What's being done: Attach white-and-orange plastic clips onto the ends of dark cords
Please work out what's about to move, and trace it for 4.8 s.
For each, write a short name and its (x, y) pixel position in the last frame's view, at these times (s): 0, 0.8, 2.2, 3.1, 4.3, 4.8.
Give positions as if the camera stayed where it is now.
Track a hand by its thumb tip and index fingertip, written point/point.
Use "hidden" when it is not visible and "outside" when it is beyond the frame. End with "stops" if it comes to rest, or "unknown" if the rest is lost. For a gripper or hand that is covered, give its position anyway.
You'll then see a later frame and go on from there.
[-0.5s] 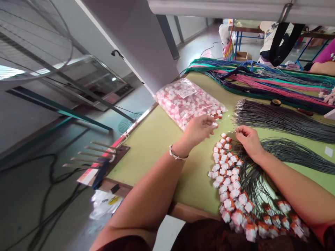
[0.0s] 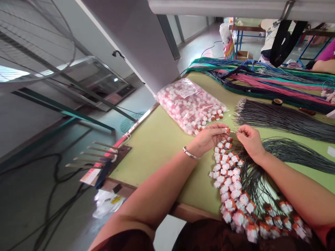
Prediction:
white-and-orange plastic clip: (227, 130) (228, 134) (229, 136) (229, 135) (232, 143) hidden
left hand: (226, 131)/(227, 129) (228, 130)/(227, 134) (231, 133)/(229, 136) (229, 132)/(227, 136) (236, 143)/(235, 143) (202, 131)/(206, 133)
right hand: (237, 134)/(238, 136) (236, 136)/(238, 139) (235, 135)/(237, 137) (235, 134)/(236, 137) (237, 130)/(238, 132) (237, 132)/(232, 131)

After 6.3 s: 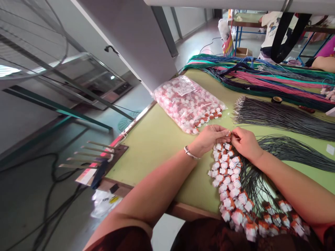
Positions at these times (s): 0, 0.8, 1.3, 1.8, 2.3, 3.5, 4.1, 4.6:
white-and-orange plastic clip: hidden hidden hidden (216, 116) (226, 128) (230, 133) (230, 132) (230, 142)
left hand: (230, 132)/(229, 134) (232, 133)/(229, 136) (209, 122)/(210, 119) (212, 120)/(217, 115) (226, 128)/(227, 127) (233, 134)/(232, 131) (232, 133)/(230, 130) (233, 143)/(235, 141)
right hand: (233, 137)/(233, 139) (233, 137)/(234, 138) (234, 133)/(236, 135) (236, 131)/(237, 131) (235, 133)/(235, 137) (234, 137)/(234, 141) (235, 136)/(236, 136) (239, 127)/(240, 127)

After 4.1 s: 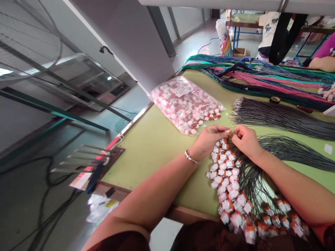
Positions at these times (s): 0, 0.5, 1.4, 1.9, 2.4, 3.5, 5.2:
bundle of dark cords with white-and-orange clips: (251, 174) (251, 174) (251, 174) (251, 174) (251, 174) (251, 174) (276, 169)
white-and-orange plastic clip: (229, 132) (228, 143) hidden hidden hidden hidden hidden
white-and-orange plastic clip: hidden hidden (210, 120) (226, 129) (228, 134) (231, 136) hidden
left hand: (231, 134)/(229, 131) (232, 144)/(234, 142) (212, 125)/(212, 124) (226, 127)/(228, 127) (228, 134)/(228, 130) (234, 137)/(231, 135) (277, 171)/(273, 171)
right hand: (234, 136)/(235, 137) (237, 128)/(239, 128) (233, 133)/(232, 134) (235, 135)/(234, 138) (235, 136)/(236, 140) (233, 137)/(235, 138) outside

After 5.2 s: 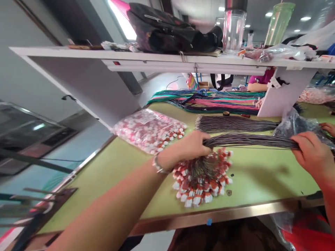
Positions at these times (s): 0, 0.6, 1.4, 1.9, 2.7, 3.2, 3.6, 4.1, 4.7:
bundle of dark cords with white-and-orange clips: (210, 150) (193, 156) (193, 158) (190, 150) (187, 171) (187, 168) (185, 163) (183, 162) (186, 166)
roll of black tape: (226, 114) (226, 114) (227, 108) (208, 155) (186, 151) (194, 144) (198, 154) (189, 168) (195, 126)
left hand: (210, 150)/(209, 152) (200, 152)/(202, 151) (197, 153)/(199, 154) (197, 150)/(197, 149) (191, 163)/(195, 165) (187, 163)/(194, 154) (187, 159)/(191, 156) (184, 160)/(183, 153) (184, 162)/(190, 155)
right hand: (292, 144)/(291, 139) (253, 138)/(249, 135) (226, 106)/(228, 110) (206, 152)/(209, 156) (177, 166)/(184, 159) (191, 137)/(200, 143) (194, 161)/(201, 163) (182, 183)/(197, 182) (187, 134)/(195, 144)

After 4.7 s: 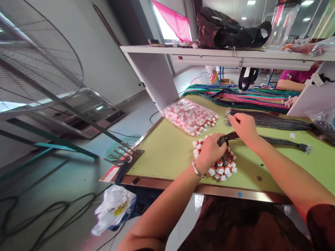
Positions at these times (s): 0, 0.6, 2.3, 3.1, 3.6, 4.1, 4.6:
bundle of dark cords with white-and-orange clips: (224, 146) (221, 148) (304, 158) hidden hidden hidden hidden
roll of black tape: (231, 115) (231, 149) hidden (234, 155) stops
right hand: (228, 119)/(232, 130) (225, 148)/(223, 149) outside unknown

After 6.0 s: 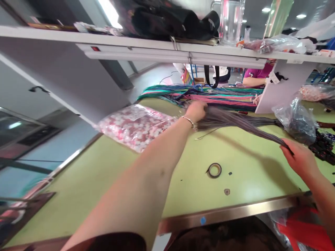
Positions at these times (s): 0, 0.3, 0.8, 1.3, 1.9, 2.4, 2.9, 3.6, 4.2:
bundle of dark cords with metal tips: (238, 121) (243, 108) (237, 144) (215, 149) (220, 157) (221, 158) (232, 137) (225, 134) (221, 138)
right hand: (284, 149)/(281, 140) (302, 141)/(302, 130) (287, 155)/(282, 151) (209, 137)/(204, 124) (209, 122)/(207, 120) (209, 123)/(206, 116) (240, 140)/(238, 133) (241, 137)/(237, 134) (215, 167)/(212, 160)

